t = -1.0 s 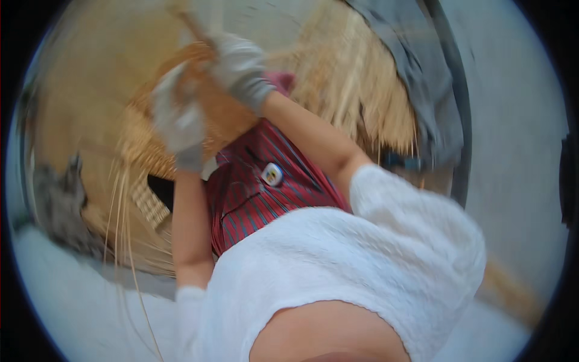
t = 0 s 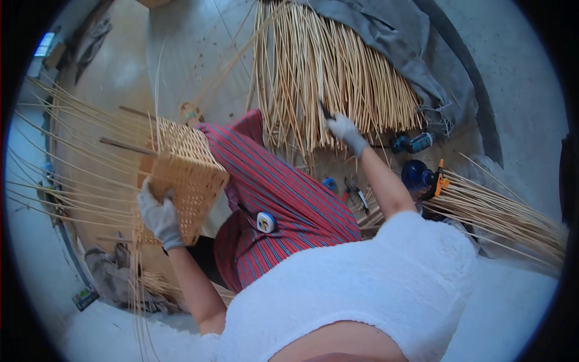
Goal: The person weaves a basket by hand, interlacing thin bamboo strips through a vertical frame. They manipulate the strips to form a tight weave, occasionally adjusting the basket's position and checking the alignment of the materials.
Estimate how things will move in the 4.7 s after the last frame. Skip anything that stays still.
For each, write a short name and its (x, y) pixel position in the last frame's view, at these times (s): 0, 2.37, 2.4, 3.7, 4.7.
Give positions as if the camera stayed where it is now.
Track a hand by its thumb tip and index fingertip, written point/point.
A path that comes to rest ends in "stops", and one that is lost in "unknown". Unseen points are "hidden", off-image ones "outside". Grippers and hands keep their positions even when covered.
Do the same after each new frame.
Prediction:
partly woven basket with upright stakes: (179, 181) (63, 289) (63, 289) (63, 289) (188, 176)
small dark-handled knife: (326, 111) hidden hidden (318, 106) (304, 144)
left hand: (168, 192)/(148, 179) outside outside unknown

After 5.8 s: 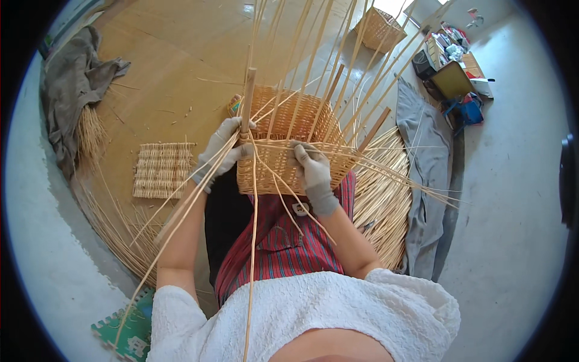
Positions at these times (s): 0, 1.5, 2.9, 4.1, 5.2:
left hand: (255, 152)/(252, 129) (311, 162)/(323, 137) (239, 161)/(232, 139) (296, 160)/(305, 132) (238, 151)/(233, 146)
right hand: (299, 146)/(292, 142) (347, 117)/(357, 93) (287, 112)/(274, 100) (339, 112)/(352, 91) (235, 193)/(232, 181)

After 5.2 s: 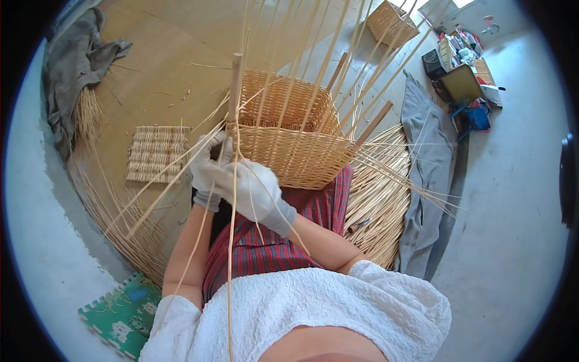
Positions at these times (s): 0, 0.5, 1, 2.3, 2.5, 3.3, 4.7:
left hand: (228, 139)/(223, 134) (243, 126)/(242, 116) (276, 131)/(271, 118) (231, 131)/(217, 118) (224, 131)/(220, 121) (255, 159)/(261, 127) (245, 147)/(231, 126)
right hand: (220, 185)/(216, 172) (273, 92)/(271, 61) (321, 136)/(320, 128) (309, 149)/(331, 124) (234, 177)/(228, 163) (298, 126)/(288, 122) (219, 172)/(210, 149)

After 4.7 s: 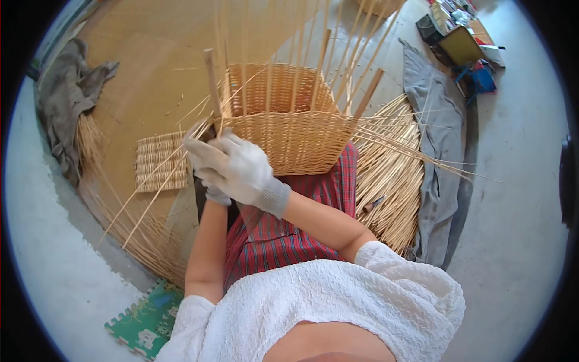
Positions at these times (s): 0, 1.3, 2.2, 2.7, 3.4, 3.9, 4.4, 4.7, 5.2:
partly woven basket with upright stakes: (285, 122) (276, 124) (283, 123) (283, 124) (273, 121) (277, 120) (275, 119) (271, 122) (278, 120)
left hand: (235, 144)/(219, 125) (278, 141)/(274, 106) (224, 138)/(209, 121) (218, 143)/(207, 126) (263, 145)/(249, 107) (235, 143)/(226, 134) (230, 125)/(217, 113) (236, 121)/(223, 106) (227, 117)/(217, 109)
right hand: (212, 174)/(198, 154) (290, 93)/(289, 73) (219, 66)/(235, 63) (228, 94)/(228, 69) (274, 94)/(265, 80) (292, 150)/(281, 135) (240, 178)/(236, 172) (294, 112)/(283, 112) (305, 123)/(294, 101)

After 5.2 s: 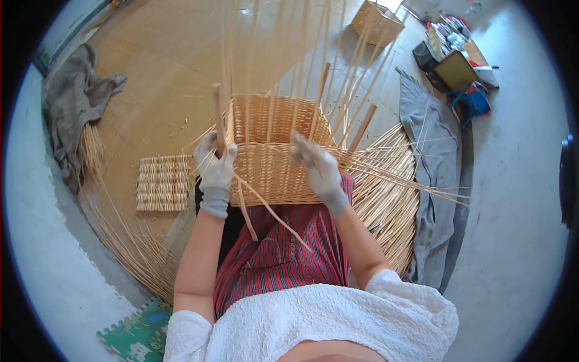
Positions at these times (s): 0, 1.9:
partly woven basket with upright stakes: (279, 152) (251, 147)
left hand: (231, 146)/(222, 137) (158, 174)/(135, 142)
right hand: (304, 156)/(294, 134) (265, 26)/(268, 13)

